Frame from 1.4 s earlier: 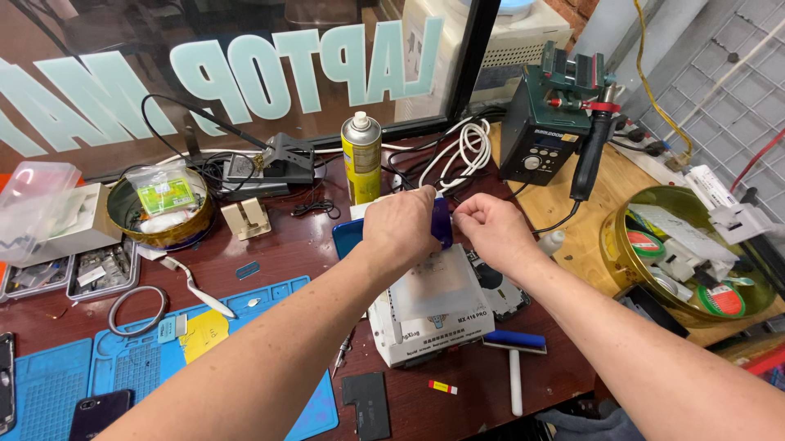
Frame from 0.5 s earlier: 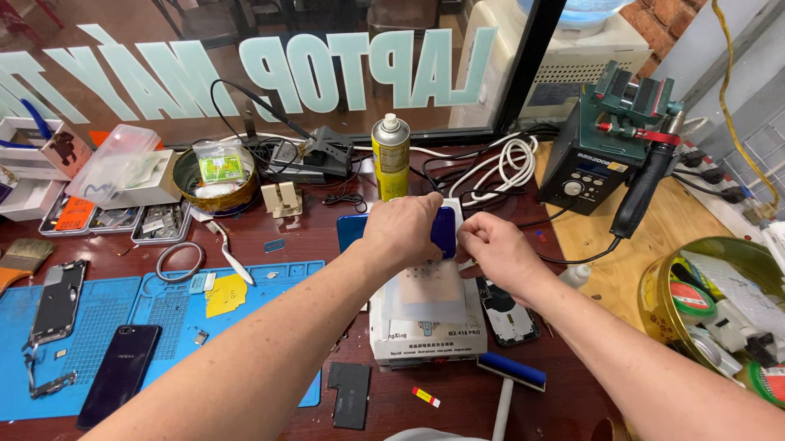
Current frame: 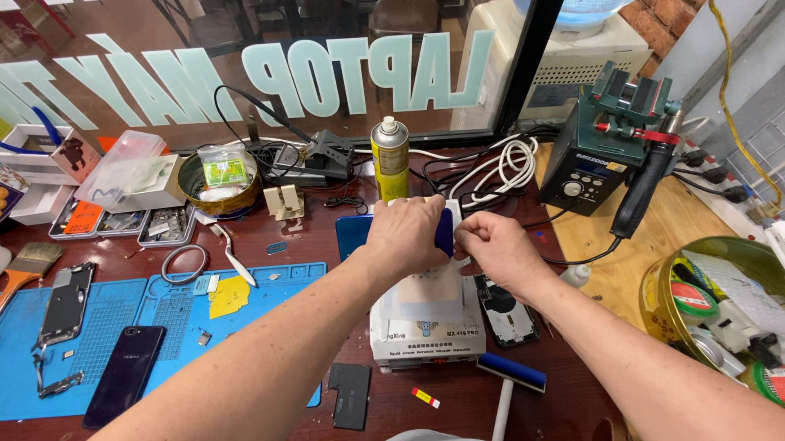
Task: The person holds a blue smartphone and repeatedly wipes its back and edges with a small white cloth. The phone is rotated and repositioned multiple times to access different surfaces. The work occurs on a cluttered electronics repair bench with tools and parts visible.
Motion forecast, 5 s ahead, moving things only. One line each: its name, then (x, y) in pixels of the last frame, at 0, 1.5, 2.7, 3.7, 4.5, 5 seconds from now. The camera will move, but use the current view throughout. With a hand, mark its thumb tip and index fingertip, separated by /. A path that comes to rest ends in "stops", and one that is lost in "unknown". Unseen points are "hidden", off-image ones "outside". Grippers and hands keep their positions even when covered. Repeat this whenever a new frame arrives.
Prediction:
blue smartphone: (395, 235) (395, 237) (392, 239) (423, 220) stops
thin clear plastic pry strip: (461, 261) hidden hidden (455, 169) (456, 173) hidden
left hand: (437, 260)/(431, 219) (439, 261)/(434, 220) (441, 258)/(432, 216) (442, 183)/(432, 178) (437, 182)/(427, 177) (423, 179)/(418, 179)
right hand: (458, 236)/(454, 241) (456, 249)/(458, 255) (458, 254)/(459, 257) (464, 171)/(458, 169) (460, 175)/(460, 171) (501, 178)/(508, 154)

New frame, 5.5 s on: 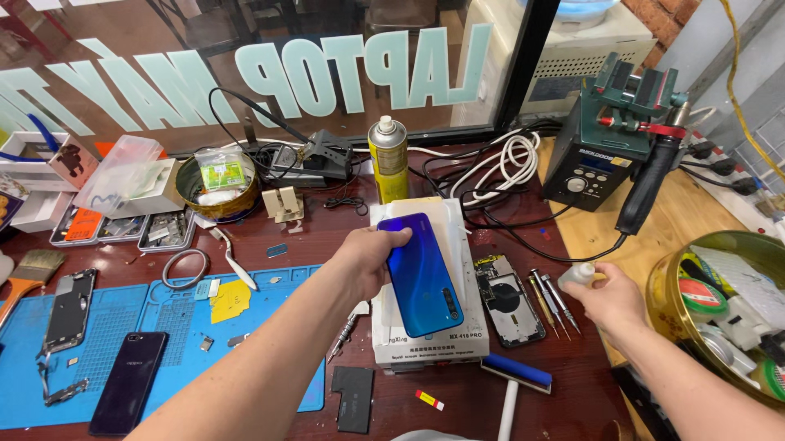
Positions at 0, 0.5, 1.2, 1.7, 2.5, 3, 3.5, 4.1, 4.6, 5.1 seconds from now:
blue smartphone: (421, 274) (420, 274) (422, 272) (421, 272) (370, 220) (419, 207) stops
small translucent dropper bottle: (577, 277) (493, 208) (470, 213) (472, 207) (576, 279) (564, 294) stops
left hand: (408, 230)/(411, 234) (409, 230)/(410, 231) (407, 229)/(408, 231) (407, 230)/(410, 236) (354, 177)/(364, 184) (421, 180)/(419, 169) (437, 161)/(428, 168) (442, 157)/(430, 163) stops
right hand: (568, 286)/(588, 270) (492, 222)/(499, 200) (461, 223)/(470, 204) (474, 198)/(478, 188) (571, 283)/(589, 272) (532, 185)/(529, 170) (461, 176)/(455, 170) (463, 167)/(458, 169) stops

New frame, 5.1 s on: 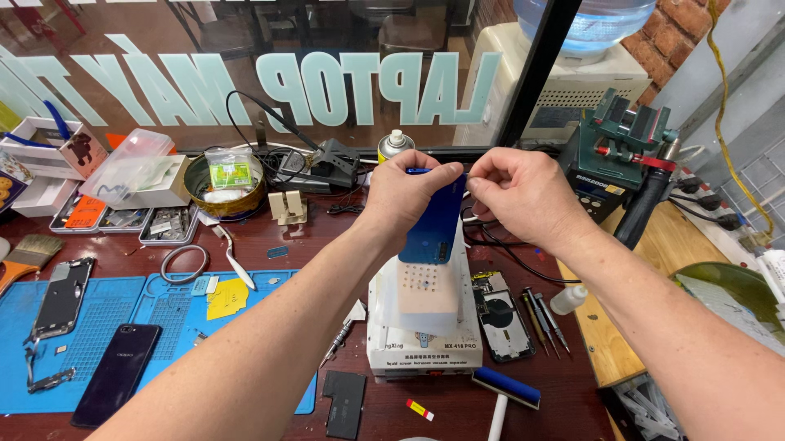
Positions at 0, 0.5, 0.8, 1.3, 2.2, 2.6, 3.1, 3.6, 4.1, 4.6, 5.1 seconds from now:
blue smartphone: (432, 217) (434, 218) (432, 219) (432, 218) (422, 251) (426, 253) (421, 253) (423, 253) (425, 253) (424, 249) (416, 240)
small translucent dropper bottle: (568, 299) (568, 299) (568, 299) (568, 299) (573, 297) (538, 239) (481, 224) (481, 224) (482, 225) (595, 265) (570, 302)
left hand: (459, 168)/(441, 177) (459, 167)/(441, 177) (459, 166)/(441, 177) (447, 198)/(441, 181) (421, 241)/(425, 236) (425, 239)/(431, 239) (425, 240)/(426, 237) (426, 241)/(425, 237) (426, 241)/(425, 240) (425, 236)/(430, 238) (420, 228)/(423, 224)
right hand: (471, 183)/(472, 187) (467, 196)/(466, 199) (464, 199)/(464, 203) (466, 203)/(466, 207) (563, 305)/(579, 293) (525, 246)/(533, 225) (474, 231)/(479, 215) (474, 232)/(479, 216) (475, 233)/(481, 216) (589, 266)/(604, 256) (573, 302)/(610, 282)

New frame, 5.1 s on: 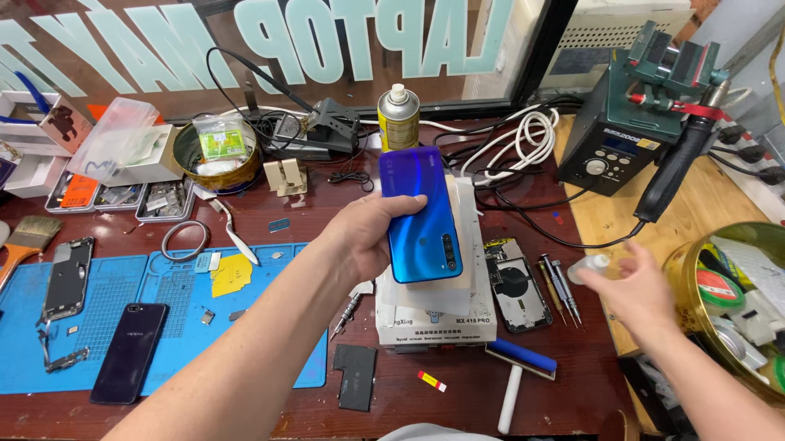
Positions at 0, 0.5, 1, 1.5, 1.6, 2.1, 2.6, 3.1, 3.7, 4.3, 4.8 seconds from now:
blue smartphone: (420, 214) (421, 203) (428, 184) (428, 179) (428, 178) (424, 180) (424, 181) (427, 182) (422, 184) (426, 182) (428, 178)
small translucent dropper bottle: (587, 269) (584, 274) (578, 280) (569, 290) stops
left hand: (423, 201)/(427, 195) (428, 192)/(433, 182) (430, 194)/(427, 180) (453, 173)/(437, 173) (453, 173)/(438, 174) (448, 174)/(434, 173) (446, 180)/(432, 174) (448, 181)/(435, 175) (448, 179)/(434, 174) (404, 126)/(433, 166) (444, 200)/(429, 178)
right hand: (591, 270)/(632, 247) (483, 177)/(475, 171) (467, 173)/(463, 168) (470, 158)/(468, 162) (470, 158)/(468, 162) (460, 164)/(464, 173) (457, 181)/(459, 190) (457, 189)/(459, 198) (476, 197)/(476, 203) (474, 145)/(472, 150) (463, 184)/(463, 191)

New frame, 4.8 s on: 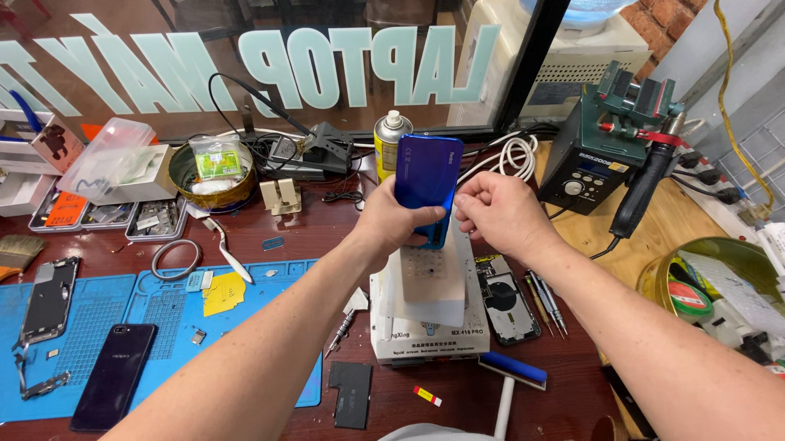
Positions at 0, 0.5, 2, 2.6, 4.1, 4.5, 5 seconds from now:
blue smartphone: (427, 191) (427, 189) (418, 192) (413, 206) (415, 210) (411, 206) (402, 199)
small translucent dropper bottle: (559, 288) (559, 288) (559, 288) (569, 280) (490, 228) (539, 199) (577, 276)
thin clear plastic pry strip: (454, 206) hidden hidden (477, 241) hidden (477, 224) (478, 219)
left hand: (442, 211)/(427, 192) (445, 219)/(423, 200) (424, 210)/(422, 202) (419, 219)/(421, 214) (419, 219)/(417, 223) (414, 211)/(418, 215) (407, 209)/(409, 208)
right hand: (459, 197)/(458, 204) (457, 201)/(457, 208) (533, 196)/(528, 191) (558, 292)/(578, 272) (489, 242)/(491, 220) (541, 195)/(535, 185) (570, 283)/(590, 271)

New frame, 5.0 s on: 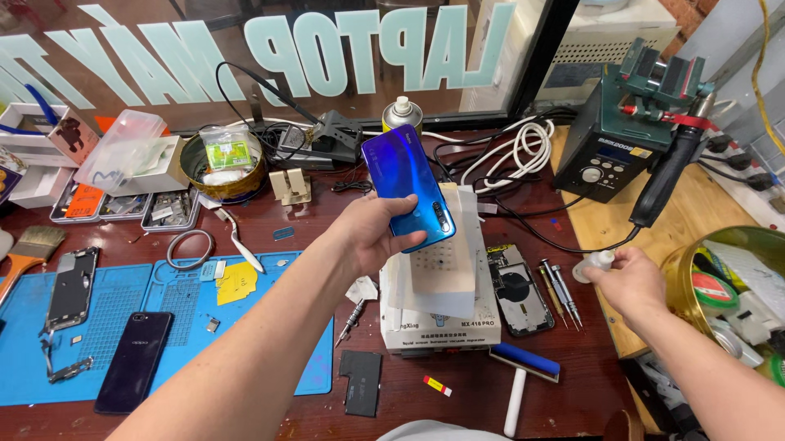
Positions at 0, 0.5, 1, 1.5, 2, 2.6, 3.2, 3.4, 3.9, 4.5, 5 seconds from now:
blue smartphone: (407, 187) (432, 194) (433, 193) (434, 196) (437, 192) (435, 193) (434, 193) (434, 194) (433, 192) (432, 194) (408, 185)
left hand: (412, 199)/(415, 197) (441, 210)/(435, 203) (444, 211)/(436, 204) (446, 212)/(437, 206) (448, 211)/(439, 205) (447, 210)/(438, 206) (446, 210)/(438, 206) (446, 210)/(437, 205) (446, 209)/(437, 202) (444, 209)/(435, 203) (415, 186)/(420, 186)
right hand: (585, 272)/(607, 260) (506, 237)/(504, 224) (464, 233)/(466, 235) (465, 236)/(470, 237) (468, 235)/(470, 239) (467, 236)/(470, 240) (464, 241)/(469, 244) (464, 241)/(469, 244) (463, 243)/(468, 244) (462, 250)/(467, 253) (498, 231)/(491, 209)

